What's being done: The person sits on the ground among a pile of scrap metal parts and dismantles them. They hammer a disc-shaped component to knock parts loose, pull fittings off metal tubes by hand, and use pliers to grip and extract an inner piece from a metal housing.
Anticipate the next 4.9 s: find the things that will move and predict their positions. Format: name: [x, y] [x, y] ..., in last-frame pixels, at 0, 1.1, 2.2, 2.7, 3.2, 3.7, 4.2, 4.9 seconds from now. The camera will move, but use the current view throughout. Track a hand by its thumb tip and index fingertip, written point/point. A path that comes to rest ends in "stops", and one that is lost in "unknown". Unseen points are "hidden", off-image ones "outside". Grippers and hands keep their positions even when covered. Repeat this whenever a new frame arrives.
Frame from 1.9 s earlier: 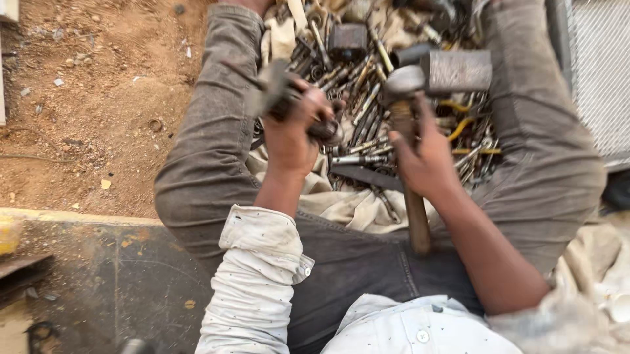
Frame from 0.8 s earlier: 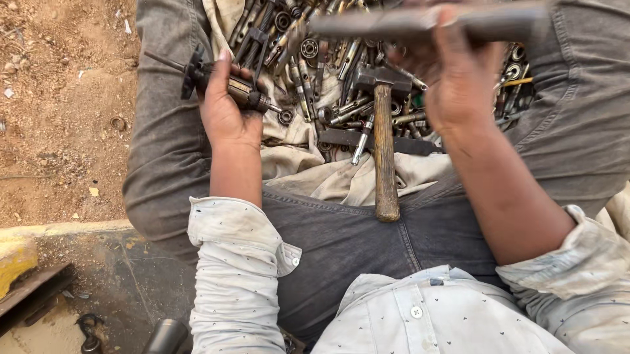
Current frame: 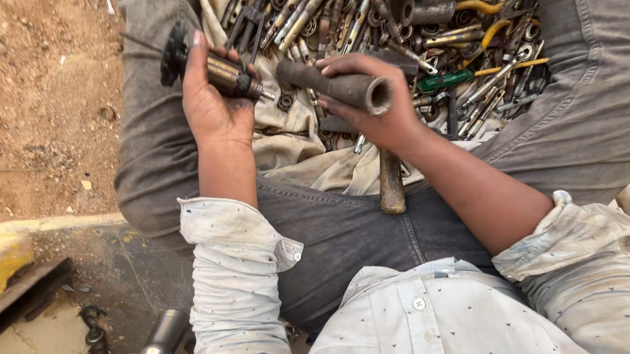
motor armature with black disc: [219, 73] [233, 44] [223, 47] stops
long dark steel pipe: [335, 85] [279, 77] [267, 67] [258, 84] [270, 93] [284, 94] [292, 91] [309, 94]
left hand: [193, 34]/[206, 45] [254, 27]/[227, 19] [297, 80]/[281, 41] [300, 83]/[282, 65] [309, 95]/[298, 76] [323, 99]/[313, 71] [329, 97]/[320, 70] [339, 106]/[337, 78]
right hand: [320, 110]/[323, 81] [269, 104]/[272, 60] [522, 38]/[554, 19] unknown

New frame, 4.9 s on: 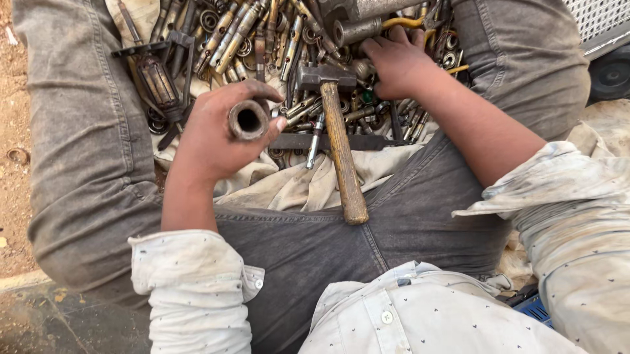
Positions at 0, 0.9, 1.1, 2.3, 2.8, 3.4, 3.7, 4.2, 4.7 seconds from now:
wooden-handled hammer: [338, 136] [338, 136] [338, 136] [392, 110] [340, 136] [333, 136] [383, 105] [317, 149] [333, 122]
long dark steel pipe: [250, 118] [262, 104] [265, 104] [258, 93] [248, 89] [249, 92] [251, 93] [247, 88] [236, 112]
brass-coloured shaft with holes: [364, 71] [296, 81] [273, 102] [264, 89] [255, 85] [255, 88] [258, 89] [254, 84] [250, 107]
left hand: [282, 127]/[276, 101] [289, 116]/[285, 98] [287, 116]/[287, 93] [283, 105]/[281, 82] [273, 109]/[276, 85] [275, 107]/[274, 79] [278, 104]/[277, 80] [278, 103]/[276, 71] [263, 142]/[261, 87]
right hand: [382, 89]/[362, 53] [308, 98]/[324, 52] [296, 114]/[299, 97] [341, 86]/[338, 19] [325, 149]/[333, 101] [303, 127]/[301, 75] [332, 140]/[338, 84] [284, 141]/[289, 101] [307, 115]/[295, 41]

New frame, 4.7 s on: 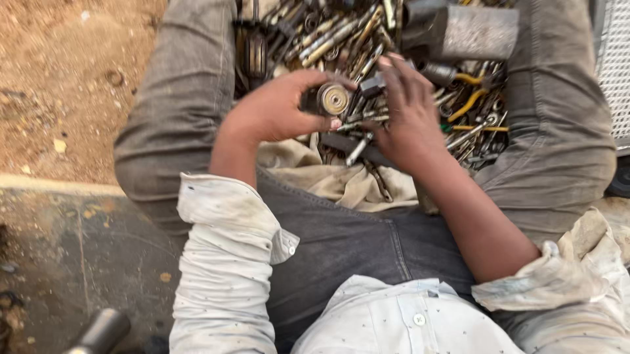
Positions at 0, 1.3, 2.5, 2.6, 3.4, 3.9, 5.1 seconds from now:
motor armature with black disc: [255, 54] [249, 58] [277, 97] [308, 94] [322, 60] [343, 54] [344, 47]
wooden-handled hammer: [399, 133] [398, 112] [398, 112] [398, 112] [398, 131] [581, 76] outside
brass-coloured shaft with holes: [334, 98] [349, 115] hidden hidden hidden hidden hidden
left hand: [335, 131]/[347, 86] [255, 48]/[232, 33] [337, 89]/[327, 67] [342, 87]/[333, 66] [349, 78]/[342, 59] [373, 67]/[366, 37] [372, 63]/[361, 34]
right hand: [368, 125]/[387, 58] [317, 123]/[315, 84] [316, 115]/[319, 85] [313, 130]/[315, 108] [381, 119]/[406, 68] [565, 33]/[537, 24] outside

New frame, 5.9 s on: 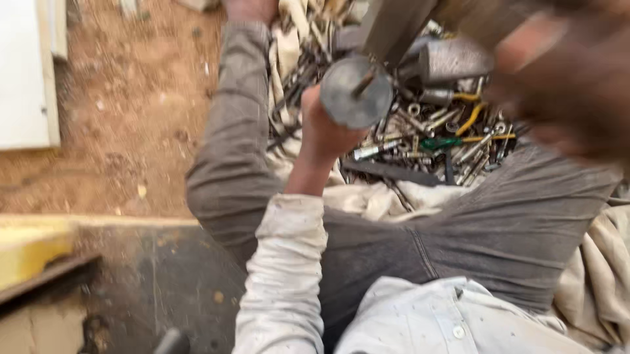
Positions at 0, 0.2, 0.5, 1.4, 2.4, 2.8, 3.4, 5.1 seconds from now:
motor armature with black disc: [354, 94] [351, 89] [345, 103] [345, 89] [347, 94] [293, 101] [298, 103] hidden
wooden-handled hammer: [472, 29] [470, 56] [466, 99] outside outside [453, 105] [362, 136] [362, 136]
long dark steel pipe: hidden hidden hidden hidden hidden [329, 130] [350, 142] [331, 164]
left hand: [377, 100]/[367, 76] [377, 99]/[364, 77] [370, 100]/[361, 81] [369, 99]/[359, 75] [369, 102]/[357, 82] [306, 88]/[305, 88] [276, 89]/[289, 95] unknown
right hand: [476, 83]/[467, 18] [505, 71]/outside [473, 89]/[464, 23] [520, 64]/outside [549, 76]/outside [423, 103]/[454, 45] [331, 160]/[333, 133] [340, 197]/[324, 182]

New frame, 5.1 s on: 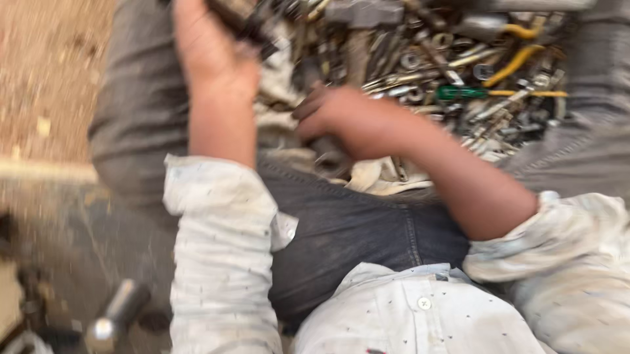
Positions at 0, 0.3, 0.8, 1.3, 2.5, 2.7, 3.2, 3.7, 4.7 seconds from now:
motor armature with black disc: hidden outside [259, 2] [282, 6] stops
long dark steel pipe: [320, 118] [321, 112] [502, 91] [433, 106] [454, 159] stops
brass-coloured shaft with holes: hidden hidden hidden hidden [403, 69] [392, 59] [370, 88] [361, 94] [361, 109]
right hand: [327, 160]/[306, 140] [327, 145]/[316, 125] [484, 47]/[507, 27] [404, 111]/[416, 68] [407, 96]/[420, 79] [400, 80]/[410, 67] [376, 48]/[390, 44] [365, 69]/[375, 53] [367, 80]/[381, 78]

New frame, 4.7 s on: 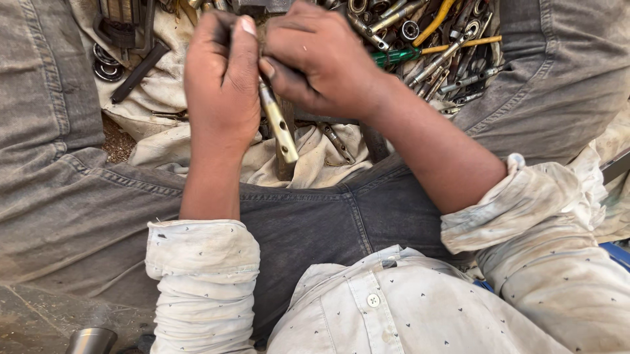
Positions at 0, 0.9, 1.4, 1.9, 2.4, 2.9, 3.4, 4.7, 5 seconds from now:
brass-coloured shaft with holes: [271, 103] [262, 113] [265, 119] [254, 101] [252, 94] [249, 92] [229, 84] [231, 92] [237, 90]
yellow-handled pliers: [441, 14] [441, 14] [441, 14] outside outside outside [351, 86] [293, 69] [288, 87]
left hand: [247, 24]/[254, 37] [243, 31]/[258, 48] [262, 28]/[274, 39] [224, 17]/[247, 48] [210, 15]/[256, 36] [202, 19]/[251, 42] [176, 4]/[240, 34] [177, 14]/[230, 44] [193, 17]/[242, 51]
right hand: [267, 69]/[283, 64] [269, 88]/[284, 73] [270, 85]/[288, 74] [426, 4]/outside [420, 9]/outside [528, 23]/[563, 1] [369, 120]/[334, 87] [319, 85]/[329, 70] [302, 112]/[328, 85]

